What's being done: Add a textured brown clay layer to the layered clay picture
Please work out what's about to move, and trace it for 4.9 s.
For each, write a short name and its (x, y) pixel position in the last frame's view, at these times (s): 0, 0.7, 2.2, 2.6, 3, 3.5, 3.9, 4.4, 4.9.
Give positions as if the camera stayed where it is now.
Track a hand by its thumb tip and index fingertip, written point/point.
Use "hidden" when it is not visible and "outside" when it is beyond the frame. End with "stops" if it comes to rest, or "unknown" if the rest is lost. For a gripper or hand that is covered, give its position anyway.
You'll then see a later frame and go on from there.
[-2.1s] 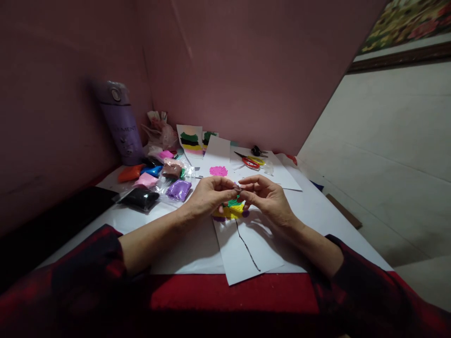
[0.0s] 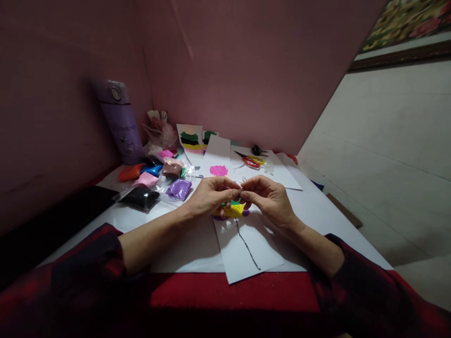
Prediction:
small piece of brown clay: (240, 192) (238, 187) (239, 193) (238, 181) (239, 190) (240, 190) (237, 192) (235, 187) (235, 191)
left hand: (243, 192)/(240, 191) (233, 185)/(230, 186) (242, 195)/(235, 198) (232, 182)/(233, 183) (239, 190)/(237, 192) (240, 190)/(237, 191) (237, 193)/(235, 193) (234, 186)/(231, 189) (234, 189)/(235, 189)
right hand: (239, 192)/(242, 189) (243, 188)/(249, 191) (239, 194)/(242, 195) (246, 181)/(249, 184) (239, 190)/(239, 188) (241, 188)/(243, 186) (237, 191)/(242, 193) stops

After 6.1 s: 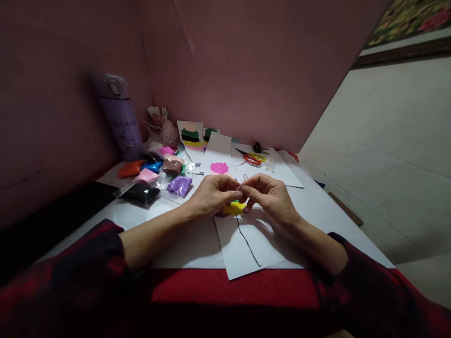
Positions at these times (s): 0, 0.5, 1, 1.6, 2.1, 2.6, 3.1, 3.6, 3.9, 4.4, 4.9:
small piece of brown clay: (241, 190) (240, 187) (239, 180) (241, 183) (240, 184) (237, 187) (238, 189) (239, 187) (239, 187) (238, 190) (238, 184)
left hand: (245, 193)/(241, 189) (244, 189)/(240, 186) (228, 180)/(226, 177) (240, 185)/(237, 176) (235, 184)/(234, 182) (235, 186)/(238, 185) (239, 187)/(240, 186) (238, 188)/(238, 183) (239, 187)/(237, 185) (235, 189)/(235, 186) (236, 183)/(233, 178)
right hand: (240, 185)/(243, 189) (239, 187)/(242, 189) (250, 178)/(255, 181) (244, 183)/(247, 184) (245, 183)/(247, 184) (240, 187)/(241, 188) (239, 186)/(243, 188) (243, 183)/(248, 185) (238, 191)/(240, 186) (240, 191)/(243, 189) (240, 186)/(243, 183)

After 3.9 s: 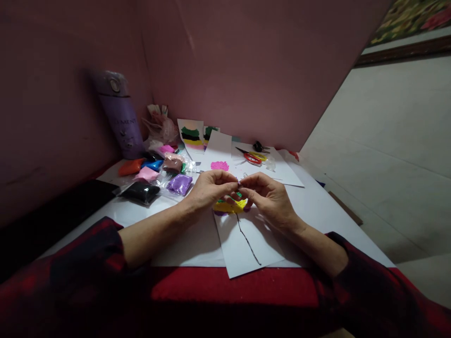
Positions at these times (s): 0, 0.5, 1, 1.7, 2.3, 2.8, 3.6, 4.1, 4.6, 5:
left hand: (240, 186)/(238, 183) (235, 188)/(235, 185) (236, 182)/(234, 177) (229, 180)/(229, 180) (242, 187)/(240, 187) (233, 180)/(231, 183) (240, 187)/(240, 188) (240, 184)/(238, 180) (240, 190)/(240, 190) (240, 187)/(238, 188)
right hand: (238, 189)/(240, 185) (240, 190)/(243, 188) (241, 185)/(243, 181) (247, 179)/(251, 181) (238, 188)/(238, 183) (244, 182)/(248, 182) (238, 188)/(241, 186) (245, 179)/(250, 181) (238, 189)/(241, 187) (240, 188)/(242, 188)

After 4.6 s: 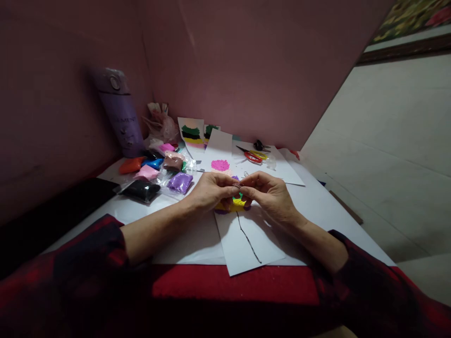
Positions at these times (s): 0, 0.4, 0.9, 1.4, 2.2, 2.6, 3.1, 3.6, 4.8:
small piece of brown clay: (240, 188) (241, 185) (240, 178) (240, 186) (242, 179) (241, 186) (242, 181) (240, 187) (244, 189)
left hand: (240, 189)/(241, 188) (240, 186)/(239, 187) (236, 176)/(234, 177) (243, 185)/(239, 185) (238, 182)/(236, 180) (244, 187)/(240, 185) (240, 182)/(238, 186) (242, 186)/(240, 186) (244, 189)/(243, 188)
right hand: (238, 187)/(241, 185) (240, 187)/(243, 186) (245, 177)/(248, 179) (239, 187)/(241, 185) (245, 178)/(247, 181) (240, 189)/(242, 185) (245, 179)/(247, 179) (239, 188)/(242, 184) (240, 184)/(246, 185)

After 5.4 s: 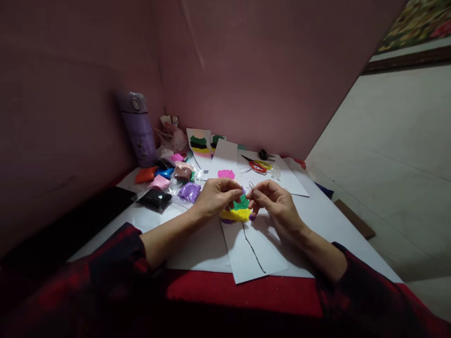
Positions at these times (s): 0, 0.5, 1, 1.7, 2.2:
purple thermos lid: (133, 101) (135, 99) (135, 103) (170, 121) (163, 170)
left hand: (245, 191)/(241, 192) (149, 112)/(145, 99) (152, 102)/(120, 85) (168, 127)/(167, 103) (155, 132)/(139, 125)

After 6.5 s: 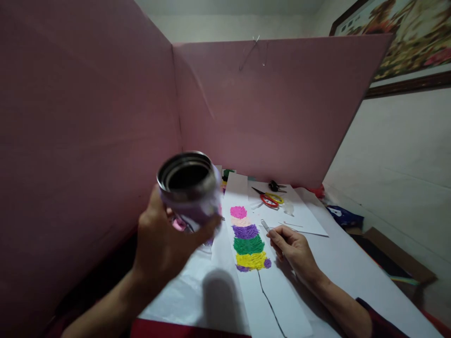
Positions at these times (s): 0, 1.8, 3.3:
purple thermos bottle: (192, 197) (161, 186) (161, 186)
purple thermos lid: hidden (192, 212) (160, 157)
left hand: (184, 302)/(168, 277) (196, 225)/(197, 204) (171, 159)/(164, 157)

